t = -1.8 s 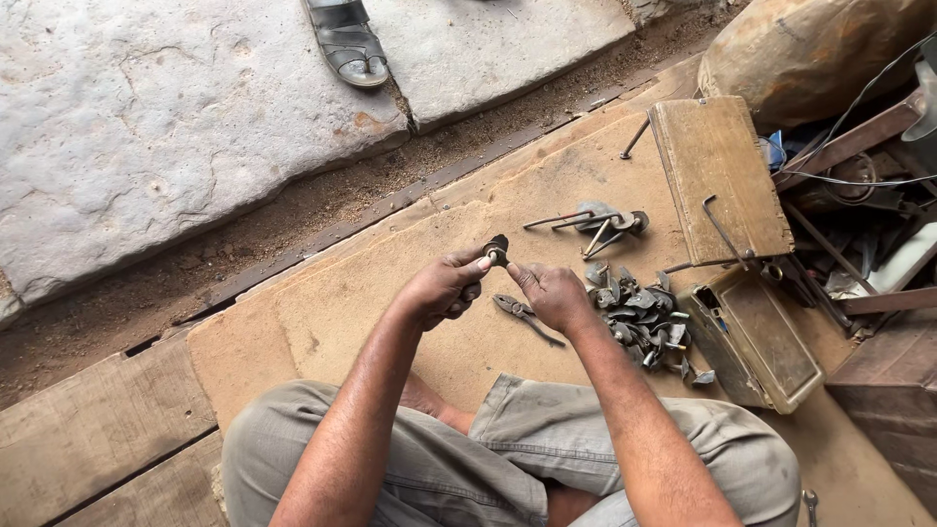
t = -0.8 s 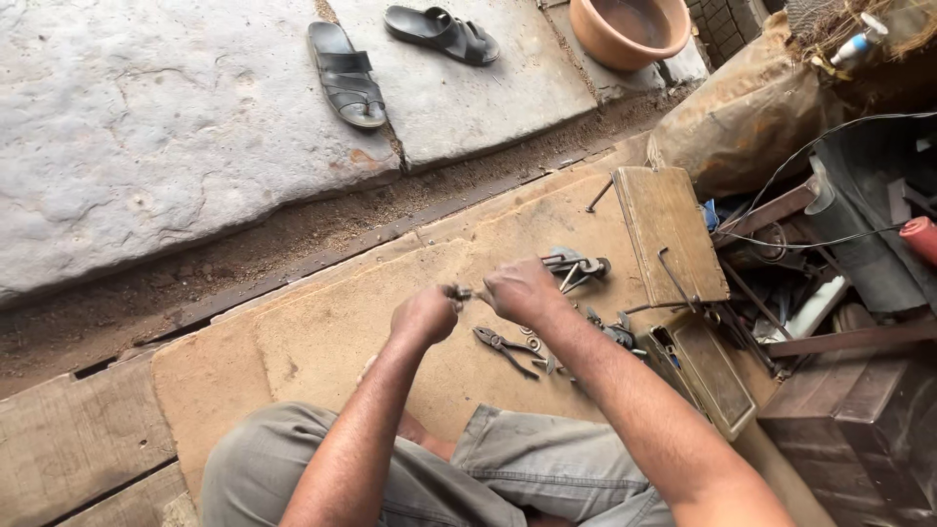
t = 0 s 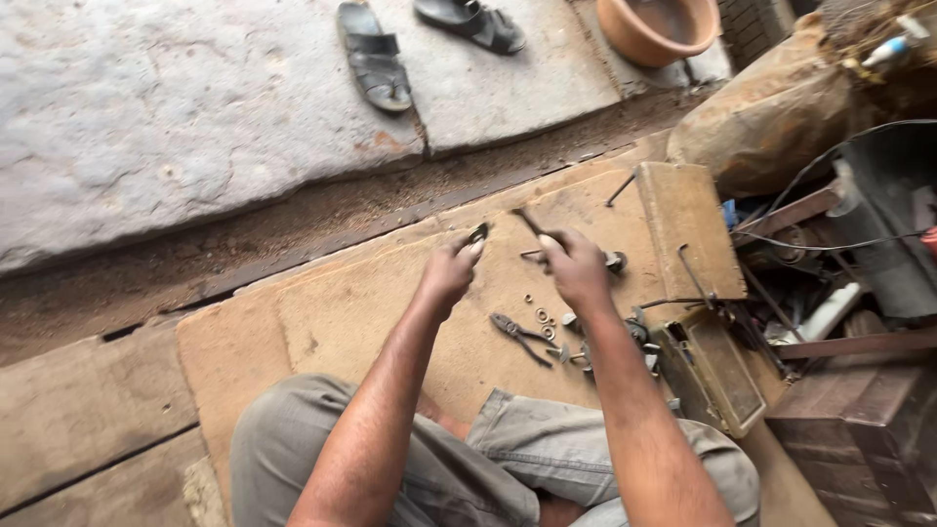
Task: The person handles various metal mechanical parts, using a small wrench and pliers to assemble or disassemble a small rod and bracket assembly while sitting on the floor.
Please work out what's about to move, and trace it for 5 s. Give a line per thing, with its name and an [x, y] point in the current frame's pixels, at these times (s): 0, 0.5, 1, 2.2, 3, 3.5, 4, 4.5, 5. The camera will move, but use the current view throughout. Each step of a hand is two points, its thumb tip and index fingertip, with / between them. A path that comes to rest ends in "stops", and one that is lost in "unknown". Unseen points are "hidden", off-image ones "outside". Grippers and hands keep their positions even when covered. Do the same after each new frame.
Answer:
metal rod with disc head: [476, 239] [486, 234] [494, 250] [480, 243] [478, 237] [484, 240] [483, 277] [500, 249] [509, 254]
dark open-end wrench: [537, 231] [500, 268] [516, 275] [575, 242] [502, 262] [498, 271] [514, 275] [538, 277] [533, 269]
left hand: [481, 246]/[478, 238] [483, 239]/[490, 246] [489, 260]/[498, 254] [475, 253]/[481, 252] [470, 244]/[470, 256] [473, 249]/[474, 263] [491, 290]/[488, 277] [501, 268]/[492, 247] [506, 275]/[498, 250]
right hand: [543, 238]/[538, 239] [505, 282]/[499, 280] [522, 283]/[519, 281] [566, 271]/[565, 258] [503, 273]/[508, 269] [503, 282]/[494, 287] [526, 275]/[526, 272] [525, 262]/[526, 278] [519, 257]/[514, 269]

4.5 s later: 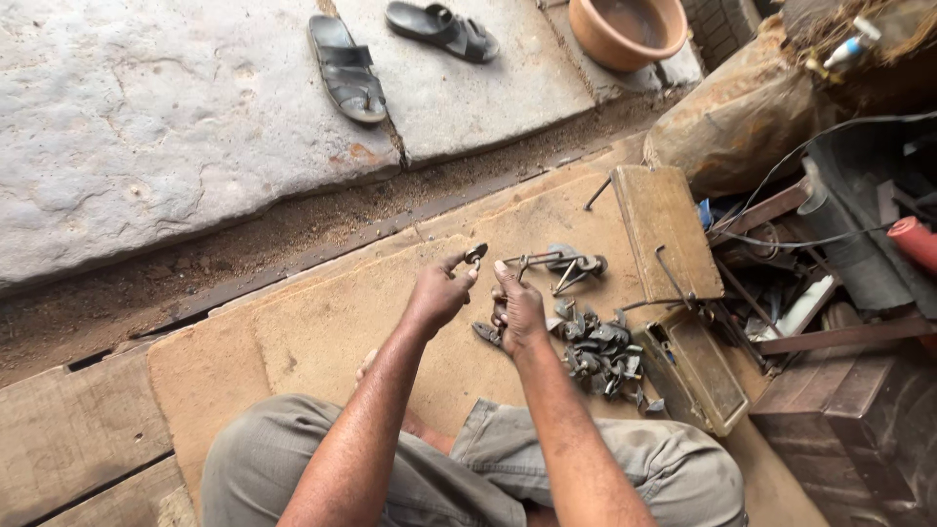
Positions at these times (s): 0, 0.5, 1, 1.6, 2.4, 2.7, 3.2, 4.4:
metal rod with disc head: [474, 256] [483, 261] [485, 261] [477, 252] [446, 265] [416, 262] [407, 262] [443, 285]
dark open-end wrench: [512, 283] [507, 275] [510, 273] [499, 265] [464, 273] [464, 306] [508, 308] [504, 318]
metal pliers: [489, 335] [489, 335] [489, 335] [489, 335] hidden hidden [476, 327] [419, 300]
left hand: [475, 275]/[466, 254] [481, 282]/[473, 257] [484, 282]/[476, 253] [477, 273]/[465, 246] [451, 259]/[450, 274] [414, 237]/[413, 258] [403, 239]/[407, 256] [384, 253]/[365, 245]
right hand: [500, 268]/[502, 284] [493, 264]/[489, 276] [491, 264]/[491, 270] [481, 256]/[483, 261] [449, 279]/[450, 279] [455, 313]/[460, 306] [488, 331]/[493, 318] [441, 315]/[443, 328]

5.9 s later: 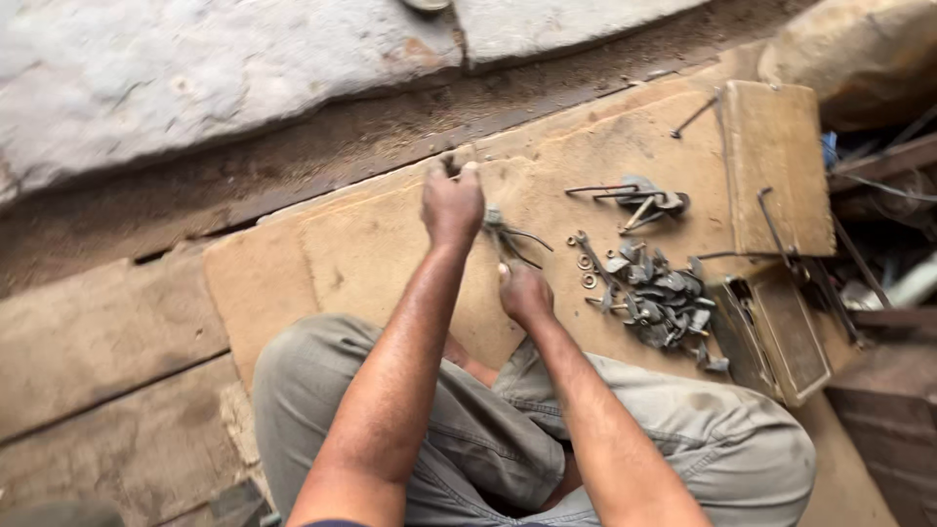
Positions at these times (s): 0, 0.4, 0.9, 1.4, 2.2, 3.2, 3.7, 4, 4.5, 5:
metal rod with disc head: [496, 239] [510, 210] [499, 215] [493, 218] [494, 207] [505, 227] [637, 219] [618, 222] stops
dark open-end wrench: [594, 259] [594, 259] [594, 259] [594, 259] [594, 259] [594, 259] [594, 259] [594, 259] [599, 260] [659, 259]
left hand: [470, 162]/[451, 156] [469, 157]/[452, 152] [462, 164]/[448, 160] [467, 166]/[452, 162] [478, 174]/[478, 165] [495, 193]/[494, 190] [503, 263]/[501, 255] [494, 267]/[495, 253] [563, 268]/[560, 261] [576, 284]/[565, 249]
right hand: [502, 259]/[507, 262] [508, 256]/[510, 263] [504, 256]/[502, 265] [500, 259]/[496, 273] [508, 220]/[514, 220] [506, 255]/[501, 259] [633, 235]/[622, 240] [611, 259]/[612, 256] [598, 276]/[602, 273] [650, 275]/[651, 270]

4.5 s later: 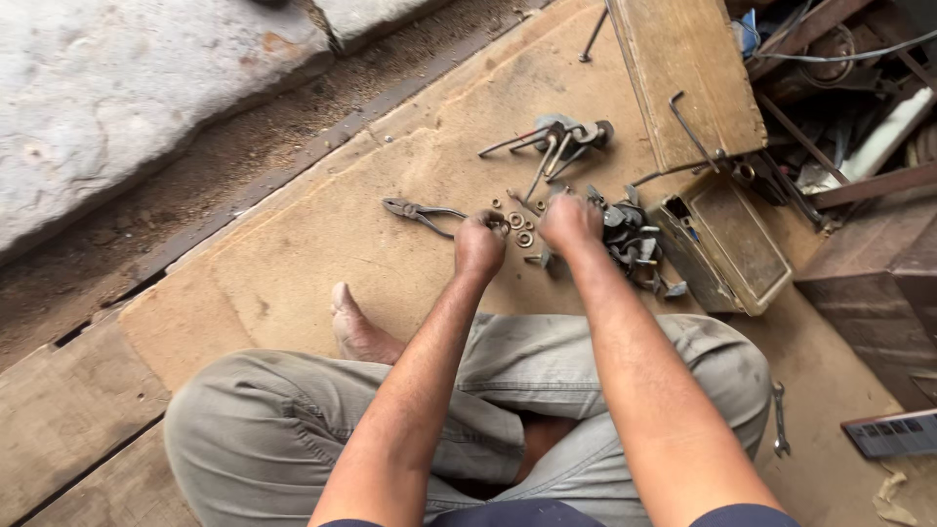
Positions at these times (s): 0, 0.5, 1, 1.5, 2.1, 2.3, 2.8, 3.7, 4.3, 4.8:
dark open-end wrench: [530, 209] [581, 192] [600, 176] [599, 189] [589, 198] [587, 200] [580, 216] [558, 237] stops
short bolt with gray plate: hidden hidden hidden hidden hidden [572, 242] [405, 234] [404, 211] [434, 209] [439, 197]
left hand: [505, 225]/[500, 219] [522, 238]/[501, 205] [526, 223]/[509, 193] [524, 255]/[521, 246] [587, 267]/[602, 258] [587, 251]/[582, 249] [409, 210]/[406, 214] [429, 200]/[431, 204] [412, 185]/[443, 198] [412, 168]/[447, 184]
right hand: [547, 222]/[551, 217] [591, 206]/[593, 200] [603, 191]/[602, 187] [612, 203]/[608, 206] [610, 209]/[604, 206] [610, 213]/[605, 212] [588, 212]/[585, 214] [742, 304]/[759, 301] [783, 366]/[804, 376] [832, 327]/[841, 331]

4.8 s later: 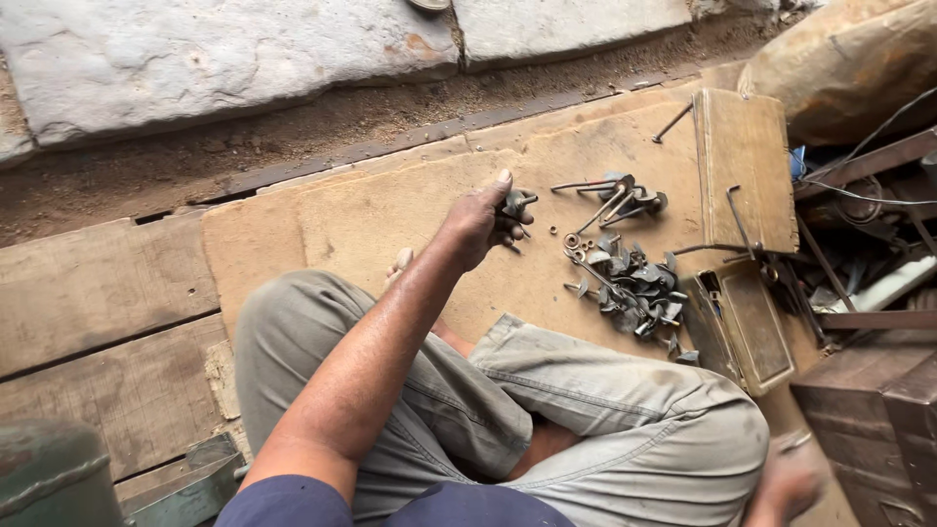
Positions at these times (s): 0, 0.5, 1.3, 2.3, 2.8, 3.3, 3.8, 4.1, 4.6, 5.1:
small silver combination wrench: hidden [551, 265] [517, 246] [541, 225] [546, 215] [544, 215] [562, 216] [572, 198] [579, 196] [571, 197]
short bolt with gray plate: [515, 203] [513, 202] [520, 199] [518, 208] [530, 204] [532, 200] [547, 205] [553, 189] stops
left hand: [504, 172]/[524, 196] [505, 168]/[526, 192] [525, 167]/[523, 193] [525, 168]/[513, 208] [536, 168]/[526, 205] [537, 170]/[530, 196] [550, 166]/[545, 177] [559, 178]/[559, 181] [550, 176]/[557, 186] [545, 169]/[544, 192]
right hand: [804, 432]/[812, 439] [556, 243]/[539, 246] [526, 221]/[511, 227] [531, 206]/[522, 218] [530, 211]/[527, 217] [537, 202]/[529, 216] [553, 205]/[547, 215] [560, 192]/[556, 199] stops

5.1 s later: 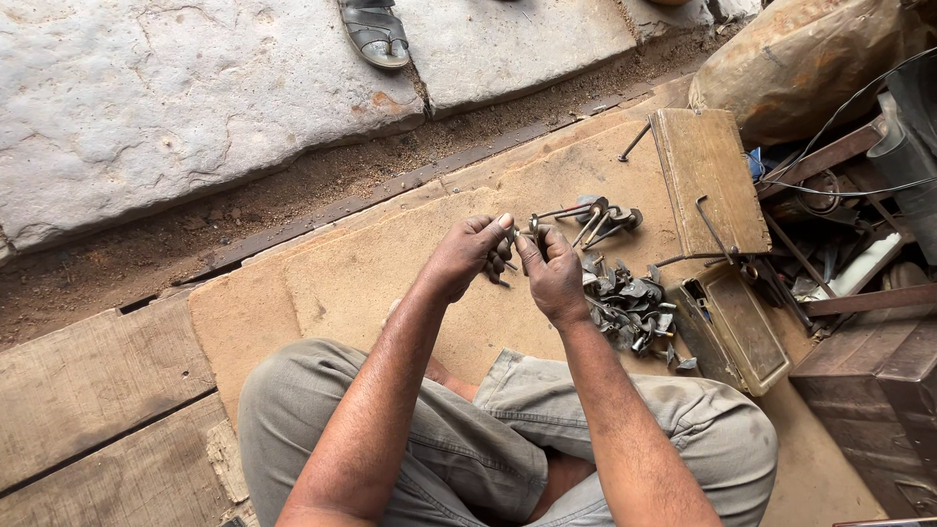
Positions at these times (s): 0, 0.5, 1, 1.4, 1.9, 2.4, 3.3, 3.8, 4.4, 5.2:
small silver combination wrench: [534, 243] [541, 241] [533, 249] [533, 270] [512, 271] [515, 266] [524, 256] [529, 254] [539, 228] [497, 230]
short bolt with gray plate: [511, 234] [514, 234] [512, 237] [506, 223] [508, 221] [512, 223] [508, 234] [512, 247] [518, 260] [487, 230]
left hand: [507, 219]/[509, 239] [511, 224]/[517, 232] [506, 223]/[507, 248] [496, 213]/[509, 213] [502, 221]/[511, 202] [504, 219]/[514, 222] [498, 219]/[502, 246] [512, 233]/[515, 256] [523, 251]/[515, 267] [485, 219]/[485, 241]
right hand: [520, 238]/[519, 238] [524, 232]/[521, 239] [517, 242]/[517, 238] [536, 255]/[527, 249] [523, 251]/[512, 248] [524, 246]/[514, 244] [522, 263]/[526, 254] [541, 252]/[534, 250] [544, 206]/[550, 184] [500, 223]/[497, 212]

